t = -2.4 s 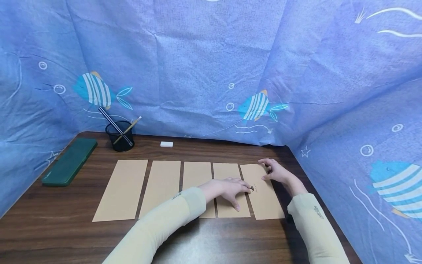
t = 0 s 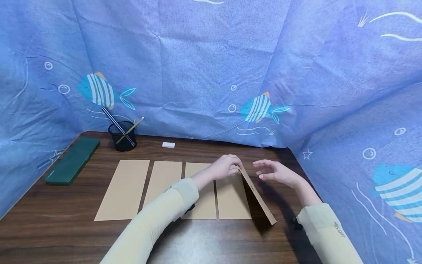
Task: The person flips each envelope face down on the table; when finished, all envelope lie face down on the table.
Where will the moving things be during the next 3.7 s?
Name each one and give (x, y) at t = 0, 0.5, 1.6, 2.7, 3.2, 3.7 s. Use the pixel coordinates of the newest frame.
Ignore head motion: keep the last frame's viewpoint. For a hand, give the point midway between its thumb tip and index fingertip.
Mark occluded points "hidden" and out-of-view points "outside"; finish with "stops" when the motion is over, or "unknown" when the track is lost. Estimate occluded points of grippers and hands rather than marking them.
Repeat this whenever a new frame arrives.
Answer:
brown kraft envelope: (255, 194) (257, 187) (259, 185) (265, 189) (264, 192) (263, 192)
left hand: (242, 171) (239, 164) (246, 159) (249, 198) (248, 200) (248, 193)
right hand: (258, 172) (254, 172) (260, 176) (269, 183) (266, 188) (265, 185)

